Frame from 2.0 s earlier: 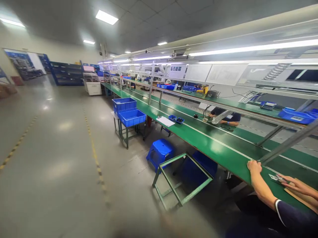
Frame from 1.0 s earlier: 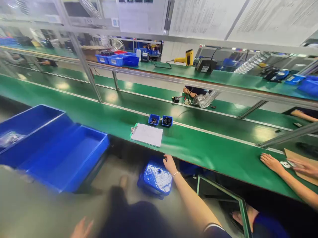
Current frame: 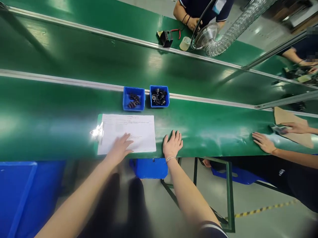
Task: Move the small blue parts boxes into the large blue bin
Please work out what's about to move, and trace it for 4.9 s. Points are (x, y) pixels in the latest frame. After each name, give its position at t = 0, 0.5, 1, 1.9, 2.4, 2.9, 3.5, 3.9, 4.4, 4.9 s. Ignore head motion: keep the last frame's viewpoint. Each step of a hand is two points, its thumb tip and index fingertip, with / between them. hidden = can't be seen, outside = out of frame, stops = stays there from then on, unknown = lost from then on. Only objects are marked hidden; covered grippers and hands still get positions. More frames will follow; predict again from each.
small blue box of brown parts: (134, 99) (134, 99) (134, 99) (134, 99) (134, 99) (134, 99) (134, 99) (138, 99) (77, 115) hidden
small blue box of black and silver parts: (160, 97) (160, 97) (160, 97) (160, 97) (160, 97) (160, 97) (159, 98) (165, 95) (90, 117) outside
white printed top sheet of the clipboard: (127, 134) (74, 131) (81, 131) (84, 132) hidden hidden (70, 132) stops
left hand: (134, 148)/(134, 144) (76, 150)/(77, 150) (66, 144)/(66, 147) (69, 145)/(68, 145) unknown
right hand: (169, 136)/(175, 131) (168, 136)/(174, 130) (166, 135)/(172, 129) (165, 135)/(171, 129) (167, 136)/(173, 129) (171, 131)/(175, 128) (166, 102)/(165, 105) (170, 99)/(168, 106) unknown

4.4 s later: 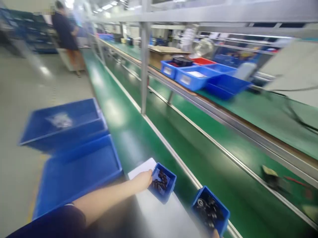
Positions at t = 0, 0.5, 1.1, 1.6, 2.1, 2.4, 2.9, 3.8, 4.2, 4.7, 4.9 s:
small blue box of brown parts: (162, 182) (62, 154) hidden hidden (77, 127) (77, 126) (77, 126) hidden hidden hidden hidden
small blue box of black and silver parts: (167, 193) (112, 149) (73, 116) (87, 120) (87, 120) (87, 119) (87, 119) hidden hidden hidden hidden
left hand: (151, 177)/(151, 176) (45, 158)/(48, 160) unknown

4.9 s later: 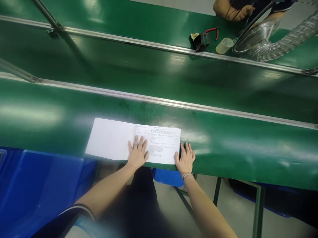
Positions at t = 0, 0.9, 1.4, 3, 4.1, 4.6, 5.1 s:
white printed top sheet of the clipboard: (111, 139) (111, 139) (111, 139) (111, 139) (107, 127) (122, 120) (147, 138)

